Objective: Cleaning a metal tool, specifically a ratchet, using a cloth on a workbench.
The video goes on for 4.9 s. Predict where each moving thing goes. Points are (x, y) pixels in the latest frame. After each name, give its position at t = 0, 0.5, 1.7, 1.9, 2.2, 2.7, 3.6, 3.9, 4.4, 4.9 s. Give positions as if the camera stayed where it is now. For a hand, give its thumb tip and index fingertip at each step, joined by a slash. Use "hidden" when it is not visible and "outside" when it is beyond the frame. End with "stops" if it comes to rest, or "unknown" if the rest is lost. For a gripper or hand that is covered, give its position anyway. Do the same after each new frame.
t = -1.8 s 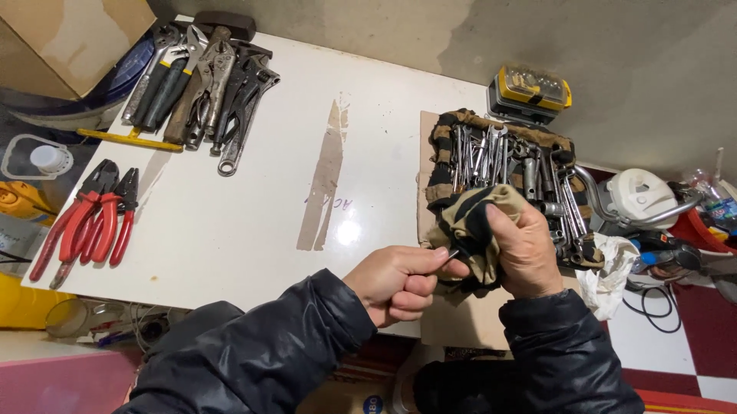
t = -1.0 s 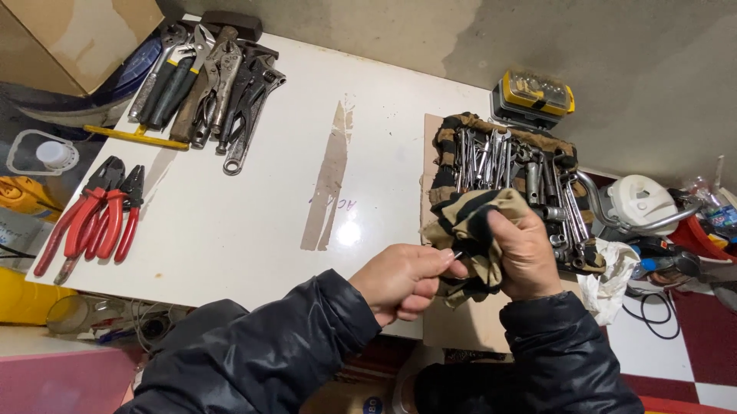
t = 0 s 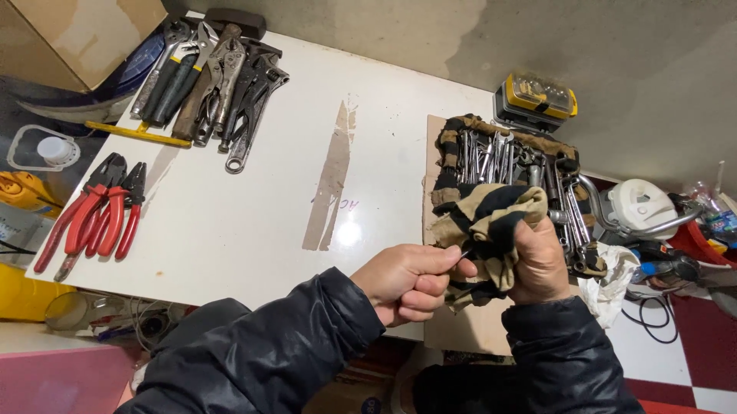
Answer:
metal ratchet wrench with socket: (464, 254) (452, 230) (437, 247) (442, 234) (446, 241) (430, 234) (425, 226) (425, 227) (423, 229) hidden
black and tan striped cloth: (486, 235) (484, 235) (466, 244) (473, 236) (466, 241) (464, 207) (446, 218) (444, 224) (442, 225) (437, 229)
left hand: (459, 249)/(466, 271) (444, 244)/(441, 260) (439, 253)/(434, 266) (436, 241)/(433, 257) (441, 248)/(434, 262) (428, 236)/(426, 251) (424, 230)/(426, 245) (420, 233)/(424, 245) (422, 236)/(421, 250) (413, 227)/(415, 247)
right hand: (498, 207)/(493, 208) (511, 186)/(500, 196) (463, 215)/(462, 212) (462, 226)/(467, 205) (470, 217)/(469, 206) (449, 217)/(465, 209) (449, 220)/(454, 202) (447, 218)/(452, 207) (443, 230)/(445, 226) (439, 244)/(437, 238)

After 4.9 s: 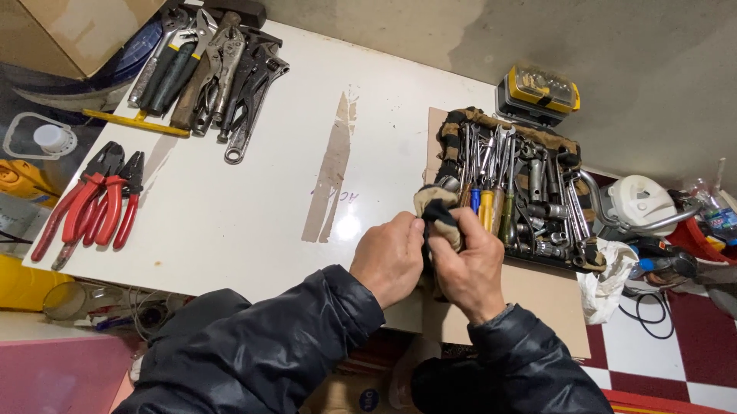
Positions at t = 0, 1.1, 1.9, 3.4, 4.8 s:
metal ratchet wrench with socket: hidden hidden hidden (437, 208) (412, 233)
black and tan striped cloth: (438, 222) (447, 215) (438, 218) (455, 213) (434, 238)
left hand: (415, 220)/(416, 240) (430, 216)/(424, 240) (429, 204)/(424, 228) (430, 212)/(424, 244) (415, 187)/(430, 218)
right hand: (440, 237)/(438, 231) (444, 220)/(437, 210) (431, 225)/(437, 225) (462, 200)/(461, 189) (426, 224)/(425, 210)

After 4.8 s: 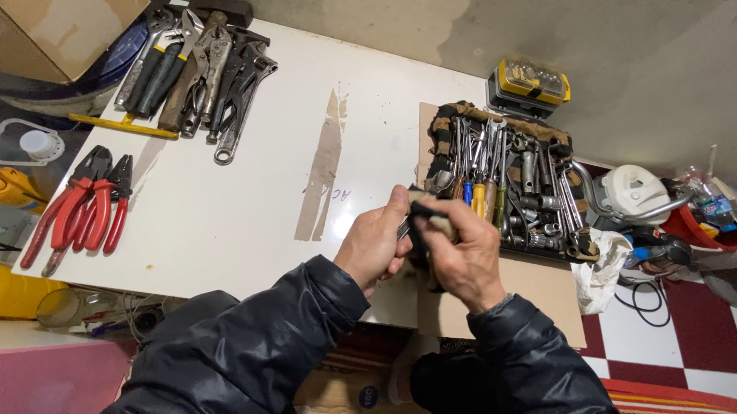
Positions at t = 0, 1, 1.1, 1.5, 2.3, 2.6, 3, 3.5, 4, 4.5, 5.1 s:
metal ratchet wrench with socket: (404, 229) (418, 222) (427, 208) (401, 231) (417, 221) (408, 226) (422, 217) (423, 210) (427, 212) (420, 208) (435, 220)
black and tan striped cloth: (426, 233) (440, 217) (454, 210) (418, 236) (445, 208) (421, 227) (447, 206) (436, 221) (446, 214) (437, 222) (455, 231)
left hand: (405, 183)/(423, 214) (417, 201)/(418, 213) (424, 216)/(418, 214) (406, 210)/(418, 210) (412, 213)/(426, 207) (408, 216)/(420, 210) (417, 216)/(429, 210) (422, 211)/(430, 206) (429, 220)/(428, 208) (424, 213)/(422, 204) (435, 233)/(431, 213)
right hand: (418, 219)/(416, 206) (445, 208)/(443, 190) (462, 197)/(460, 180) (416, 226)/(416, 207) (455, 198)/(456, 183) (416, 218)/(416, 199) (455, 196)/(458, 181) (443, 205)/(444, 190) (446, 196)/(453, 179) (450, 206)/(451, 190) (469, 181)/(471, 174)

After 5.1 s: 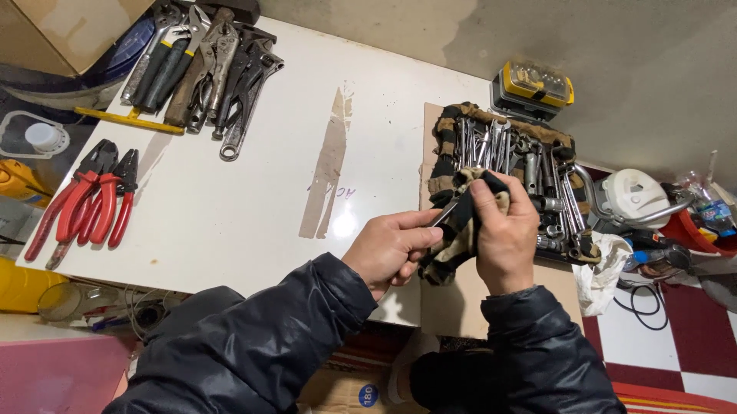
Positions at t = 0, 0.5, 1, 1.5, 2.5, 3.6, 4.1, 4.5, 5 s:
metal ratchet wrench with socket: (439, 220) (443, 216) (422, 231) (419, 229) (423, 227) (418, 226) (420, 226) (418, 216) (422, 230)
black and tan striped cloth: (458, 230) (467, 234) (463, 222) (444, 228) (453, 231) (446, 237) (446, 240) (429, 248) (442, 240)
left hand: (439, 232)/(434, 213) (438, 226)/(436, 216) (425, 209)/(436, 206) (414, 189)/(426, 215) (410, 183)/(425, 215) (405, 184)/(419, 215) (403, 182)/(420, 213) (397, 177)/(420, 208) (425, 210)/(431, 210)
right hand: (473, 181)/(476, 174) (491, 174)/(482, 190) (467, 199)/(477, 193) (435, 209)/(437, 199) (461, 200)/(464, 183) (449, 206)/(445, 197) (454, 200)/(453, 190) (416, 226)/(416, 214) (440, 208)/(442, 195)

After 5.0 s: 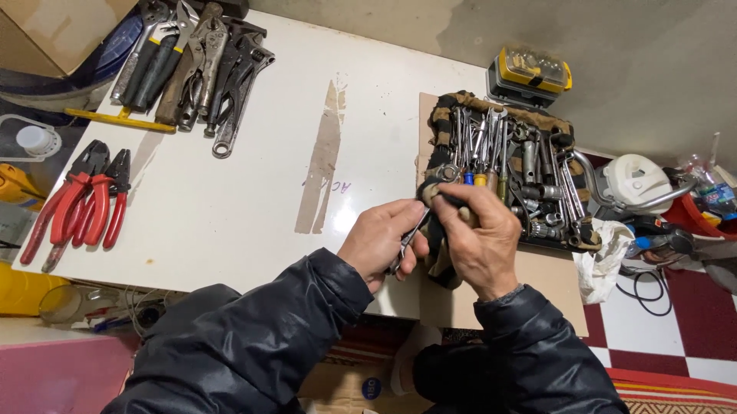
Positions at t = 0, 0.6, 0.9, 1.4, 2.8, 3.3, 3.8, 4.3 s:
metal ratchet wrench with socket: (419, 222) (417, 222) (437, 210) (436, 205) (441, 212) (442, 210) (437, 206) (432, 214)
black and tan striped cloth: (439, 231) (435, 230) (468, 221) (456, 222) (455, 245) (456, 247) (464, 224) (456, 241)
left hand: (421, 201)/(428, 202) (423, 203)/(430, 196) (431, 211)/(440, 199) (432, 212)/(438, 196) (434, 218)/(441, 194) (433, 219)/(441, 191) (430, 216)/(440, 200) (432, 213)/(436, 209)
right hand: (437, 199)/(438, 186) (436, 200)/(438, 190) (497, 167)/(504, 163) (461, 187)/(468, 180) (461, 194)/(468, 187) (463, 195)/(471, 183) (472, 196)/(477, 186) (475, 192)/(481, 180)

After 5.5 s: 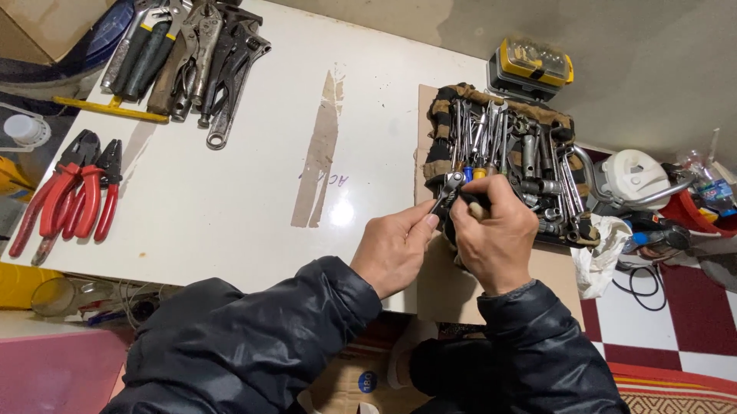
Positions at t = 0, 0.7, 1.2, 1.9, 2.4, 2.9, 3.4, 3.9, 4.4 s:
metal ratchet wrench with socket: (438, 205) (440, 204) (438, 204) (446, 203) (448, 200) (451, 211) (455, 209) (453, 208) (446, 203)
black and tan striped cloth: (459, 221) (453, 237) (453, 248) (468, 232) (461, 244) (462, 248) (461, 252) (458, 256) (447, 251)
left hand: (432, 215)/(441, 201) (435, 214)/(443, 195) (431, 215)/(437, 190) (440, 209)/(449, 196) (445, 208)/(446, 189) (453, 223)/(449, 195) (449, 214)/(450, 203) (440, 209)/(443, 195) (437, 198)/(436, 187)
right hand: (464, 198)/(464, 190) (450, 194)/(460, 183) (454, 198)/(461, 185) (478, 186)/(490, 176) (467, 196)/(477, 178) (475, 193)/(480, 180) (472, 200)/(475, 187) (480, 209)/(476, 194) (462, 205)/(462, 191)

